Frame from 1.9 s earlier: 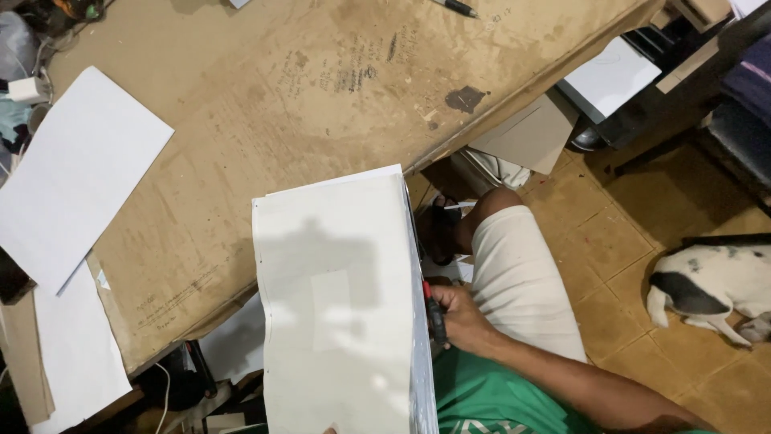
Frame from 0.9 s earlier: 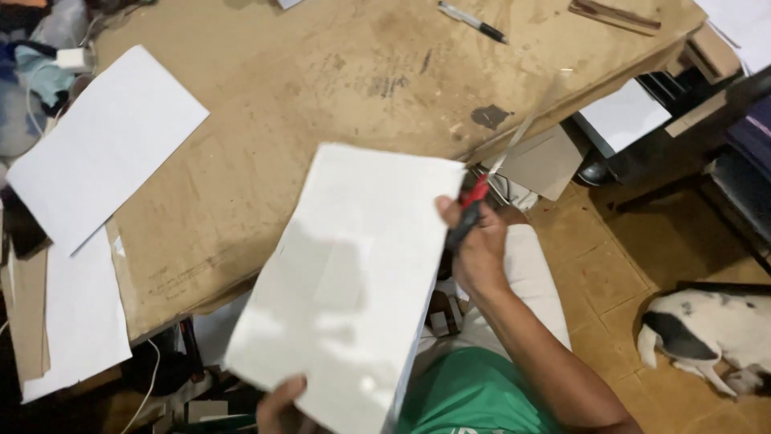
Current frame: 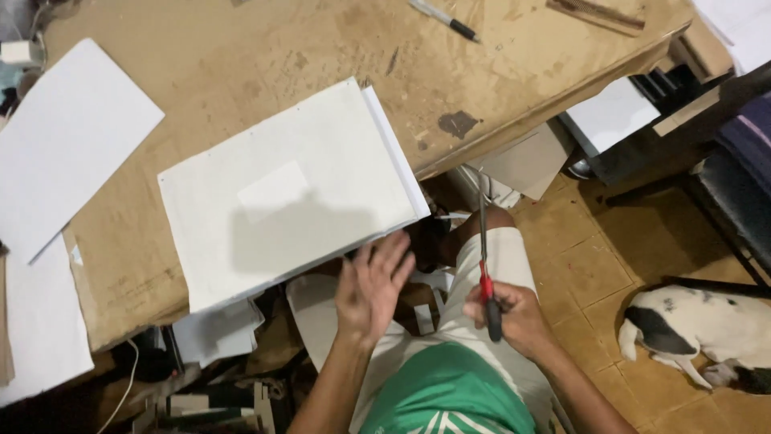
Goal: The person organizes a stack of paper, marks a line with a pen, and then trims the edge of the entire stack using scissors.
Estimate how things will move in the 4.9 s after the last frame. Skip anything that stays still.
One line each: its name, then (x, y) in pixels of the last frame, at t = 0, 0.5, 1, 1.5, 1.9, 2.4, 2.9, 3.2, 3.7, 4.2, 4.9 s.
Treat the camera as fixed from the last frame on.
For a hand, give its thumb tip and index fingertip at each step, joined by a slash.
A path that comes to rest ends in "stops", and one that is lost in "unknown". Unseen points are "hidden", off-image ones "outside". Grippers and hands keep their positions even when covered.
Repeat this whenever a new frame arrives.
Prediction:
thick stack of paper: (289, 195) (296, 201) (297, 204) (297, 205) (302, 213) (313, 238) (314, 239) (318, 247) (316, 247) (317, 253) (317, 262)
red and black scissors: (485, 277) (447, 294) (439, 291) (443, 301) (440, 296) (445, 303) (454, 320) (446, 294) (443, 297) (445, 294) (441, 301)
left hand: (338, 288)/(377, 239) (373, 239)/(377, 240) (379, 247)/(381, 247) (375, 250)/(376, 253) (351, 264)/(362, 258) (361, 294)/(364, 303) (362, 293)/(368, 301) (364, 306)/(373, 309) (362, 308)/(369, 293) (362, 313)/(375, 303) (361, 323)/(374, 324)
right hand: (465, 310)/(468, 306) (456, 330)/(448, 342) (431, 323)/(443, 339) (430, 329)/(460, 342) (431, 330)/(450, 343) (432, 334)/(453, 350) (451, 356)/(459, 367) (434, 325)/(441, 330) (424, 324)/(437, 333) (437, 329)/(438, 333) (442, 341)/(450, 341)

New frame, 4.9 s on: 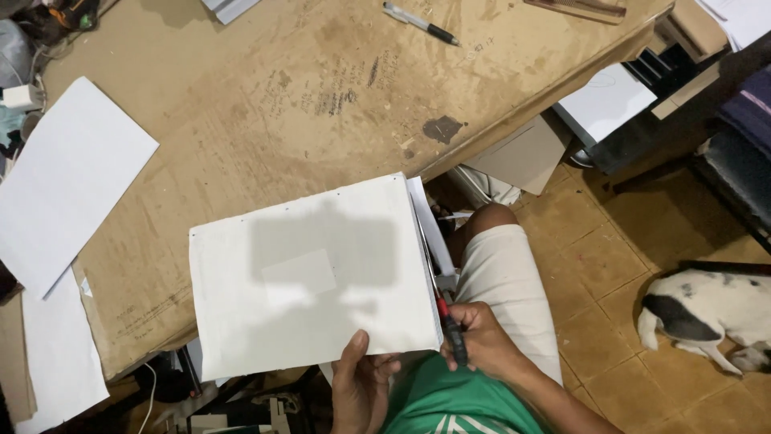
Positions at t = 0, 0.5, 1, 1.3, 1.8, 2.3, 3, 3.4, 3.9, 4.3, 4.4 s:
thick stack of paper: (313, 276) (316, 275) (318, 285) (324, 282) (337, 272) (344, 288) (341, 180) (315, 179) (299, 170) (299, 169) (316, 200)
red and black scissors: (441, 304) (452, 318) (446, 310) (527, 187) (527, 21) (533, 40) stops
left hand: (362, 333)/(376, 332) (362, 335)/(379, 332) (366, 347)/(372, 327) (370, 343)/(369, 318) (378, 337)/(396, 324) (364, 369)/(373, 339) (247, 175)/(246, 182) (208, 171)/(191, 143) (275, 291)/(234, 228) (229, 284)/(207, 230) (164, 251)/(137, 220)
right hand: (446, 344)/(454, 343) (448, 352)/(462, 358) (436, 327)/(436, 338) (512, 222)/(528, 217) (524, 60)/(535, 48) (426, 179)/(388, 239) (316, 271)/(321, 256) (342, 288)/(339, 266) (381, 222)/(378, 167) (381, 217)/(380, 160) (318, 158)/(331, 128)

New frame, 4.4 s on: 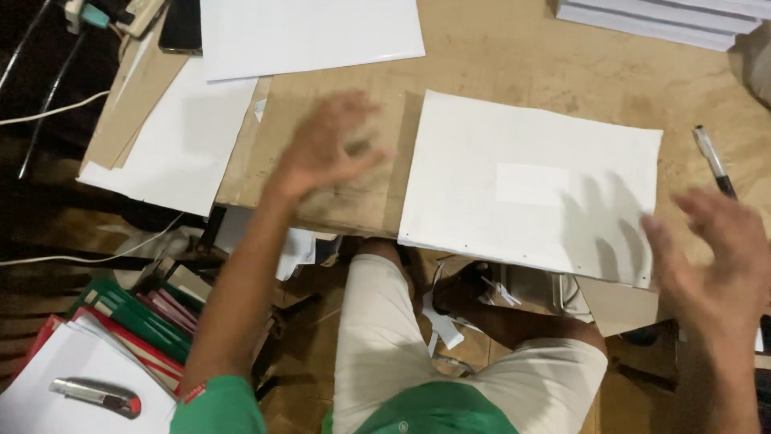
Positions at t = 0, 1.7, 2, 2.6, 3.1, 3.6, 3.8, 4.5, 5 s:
folded white paper sheet: (311, 34) (605, 162) (609, 181) (583, 150) (562, 167) (565, 174) (552, 171) (529, 176) (527, 183)
left hand: (391, 154)/(382, 106) (408, 197)/(362, 238) (415, 227)/(401, 180) (407, 241)/(406, 236) (409, 241)/(389, 246) (407, 239)/(404, 229) (410, 241)/(404, 231) stops
right hand: (635, 218)/(652, 201) outside (770, 211)/outside (681, 203)/(686, 199) (651, 209)/(662, 202) (648, 208)/(654, 202) (649, 204)/(648, 200) (645, 213)/(654, 206) (632, 286)/(648, 269)

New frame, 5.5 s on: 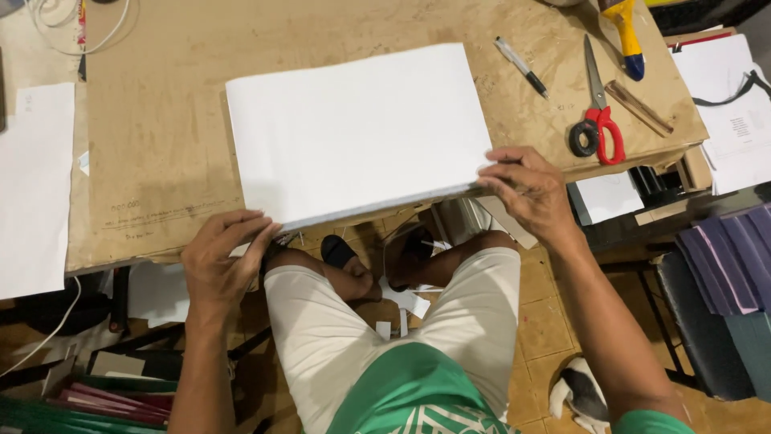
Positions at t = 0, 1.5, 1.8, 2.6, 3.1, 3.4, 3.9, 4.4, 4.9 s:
folded white paper sheet: (359, 133) (368, 109) (362, 107) (355, 111) (366, 111) stops
flat wooden stick: (638, 107) (638, 107) (638, 107) (632, 101) (482, 154) (321, 184) (473, 154) (313, 177) (276, 180)
left hand: (274, 223)/(267, 220) (305, 204)/(306, 196) (301, 202)/(298, 191) (322, 167)/(307, 144) (314, 177)/(281, 107) (282, 195)/(248, 113) (256, 181)/(240, 124) (252, 172)/(268, 142) (273, 200)/(266, 136)
right hand: (477, 182)/(478, 175) (436, 171)/(422, 167) (355, 188)/(350, 186) (641, 112)/(662, 90) (484, 207)/(485, 144) (347, 229)/(325, 173) (467, 188)/(469, 149) (313, 226)/(297, 186) (302, 224)/(280, 179)

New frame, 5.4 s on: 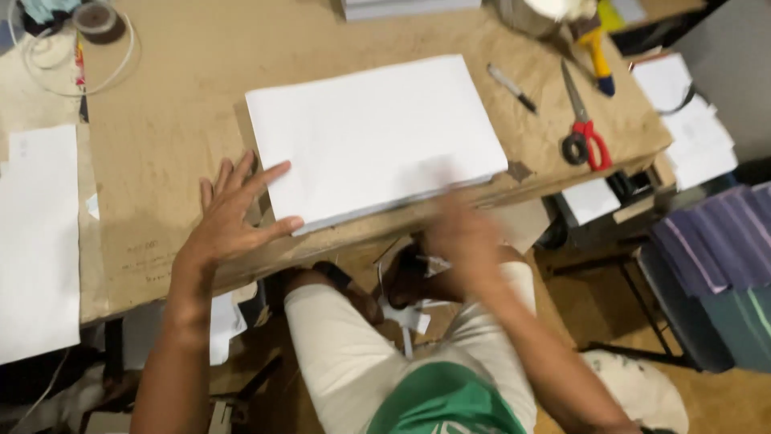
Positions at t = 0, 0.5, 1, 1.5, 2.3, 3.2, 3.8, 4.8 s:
thick stack of paper: (385, 207) (385, 207) (385, 207) (385, 207) (385, 207) (406, 206) (528, 252) (378, 208)
folded white paper sheet: (376, 139) (374, 141) (376, 139) (379, 139) (379, 139) (402, 193) (623, 202) hidden
flat wooden stick: (446, 178) (540, 164) (417, 184) (594, 108) (605, 132) stops
left hand: (302, 236)/(291, 174) (305, 234)/(293, 171) (298, 235)/(290, 167) (329, 229)/(327, 200) (306, 219)/(291, 209) (430, 276)/(439, 240) (512, 303)/(534, 250) (351, 259)/(339, 253)
right hand: (449, 219)/(447, 182) (526, 200)/(531, 169) (427, 230)/(416, 209) (582, 117)/(599, 101) (510, 164)/(515, 160) (500, 229)/(488, 222) (481, 300)/(491, 253) (512, 97)/(522, 100)

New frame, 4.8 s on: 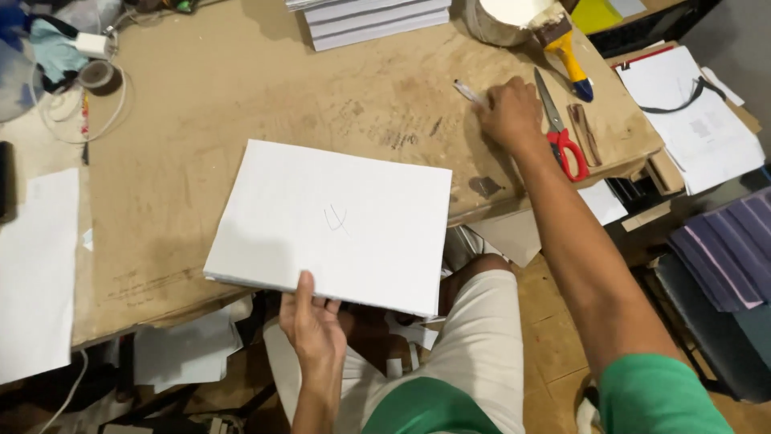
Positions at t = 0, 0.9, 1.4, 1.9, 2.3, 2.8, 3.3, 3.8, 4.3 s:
thick stack of paper: (335, 223) (264, 169) (300, 214) (321, 225) (368, 222) (388, 216) (383, 213) (377, 214) (376, 214)
red and black scissors: (558, 135) (558, 135) (558, 135) (562, 141) (534, 248) (466, 331) (463, 319) (457, 324) (461, 328)
folded white paper sheet: hidden (371, 205) (415, 229) (427, 222) (461, 216) (452, 204) stops
black and clear pen: (472, 95) (441, 278) (429, 66) (430, 36) hidden hidden hidden hidden hidden
left hand: (306, 274)/(301, 268) (294, 238)/(304, 235) (349, 283)/(355, 312) (381, 276)/(380, 281) (415, 263)/(414, 263) (437, 260)/(430, 263) (436, 265)/(430, 267) (428, 267)/(429, 271) (389, 265)/(393, 270)
right hand: (478, 102)/(489, 104) (455, 261)/(434, 255) (456, 64)/(455, 46) (557, 164)/(573, 152) (516, 279)/(521, 279) (461, 357)/(463, 370) (454, 342)/(457, 354) (444, 350)/(453, 358) (449, 354)/(457, 363)

